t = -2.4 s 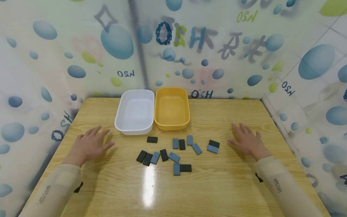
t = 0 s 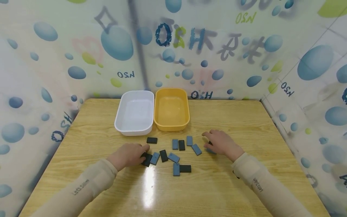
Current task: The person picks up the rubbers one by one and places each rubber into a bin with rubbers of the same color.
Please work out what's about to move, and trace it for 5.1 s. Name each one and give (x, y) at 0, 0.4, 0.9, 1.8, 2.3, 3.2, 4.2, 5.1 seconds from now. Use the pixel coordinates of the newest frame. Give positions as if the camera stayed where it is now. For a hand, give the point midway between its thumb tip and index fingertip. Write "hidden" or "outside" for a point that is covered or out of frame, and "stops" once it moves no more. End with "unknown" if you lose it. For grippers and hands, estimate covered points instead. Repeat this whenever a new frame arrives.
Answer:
black rectangular rubber: (144, 155) (144, 156) (144, 155) (143, 149) (144, 143) (141, 126) (131, 118) hidden
left hand: (142, 156) (140, 156) (140, 157) (141, 153) (144, 146) (140, 129) (129, 120) (128, 123)
right hand: (201, 140) (199, 140) (198, 139) (197, 140) (196, 140) (193, 141) stops

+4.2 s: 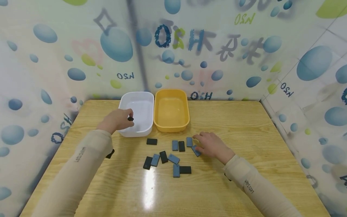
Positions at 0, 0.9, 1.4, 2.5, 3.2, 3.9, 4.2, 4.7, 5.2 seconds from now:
left hand: (128, 122) (127, 124) (127, 123) (126, 121) (130, 139) (131, 151) stops
right hand: (191, 143) (192, 142) (192, 142) (192, 143) (192, 143) (191, 139) (189, 138) (186, 139) (184, 139)

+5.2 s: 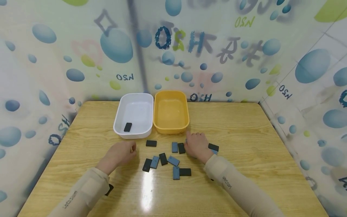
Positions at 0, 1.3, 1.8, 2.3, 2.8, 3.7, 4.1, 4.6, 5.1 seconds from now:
blue rectangular rubber: hidden (188, 140) (191, 136) (192, 129) (188, 122) (172, 118) (164, 120) (161, 121) hidden
right hand: (184, 141) (185, 139) (189, 136) (190, 130) (187, 123) (171, 118) (163, 120) (159, 121) (158, 121)

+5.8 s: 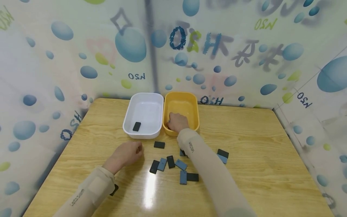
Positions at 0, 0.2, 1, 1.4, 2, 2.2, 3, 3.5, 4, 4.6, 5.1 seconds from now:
left hand: (137, 152) (138, 152) (144, 151) (148, 150) (154, 148) (157, 148) (159, 148) (161, 148) stops
right hand: (166, 121) (168, 120) (183, 122) (194, 125) (206, 135) (208, 138) (207, 143) (206, 143) stops

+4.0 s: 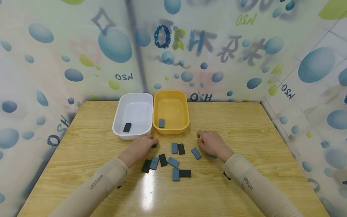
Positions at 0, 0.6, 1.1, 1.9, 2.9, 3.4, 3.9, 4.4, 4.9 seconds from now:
black rectangular rubber: (153, 146) (154, 147) (154, 146) (153, 145) (143, 127) (138, 121) (138, 121) (138, 124) (138, 124)
left hand: (152, 147) (153, 148) (154, 147) (152, 145) (144, 128) (138, 122) (138, 122) (136, 124) (136, 125)

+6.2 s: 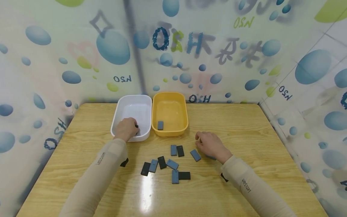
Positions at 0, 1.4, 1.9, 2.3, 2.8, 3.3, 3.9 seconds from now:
left hand: (134, 129) (143, 139) (140, 148) (137, 150) (138, 151) (137, 153) (136, 153)
right hand: (193, 141) (194, 143) (193, 146) (189, 149) (189, 154) stops

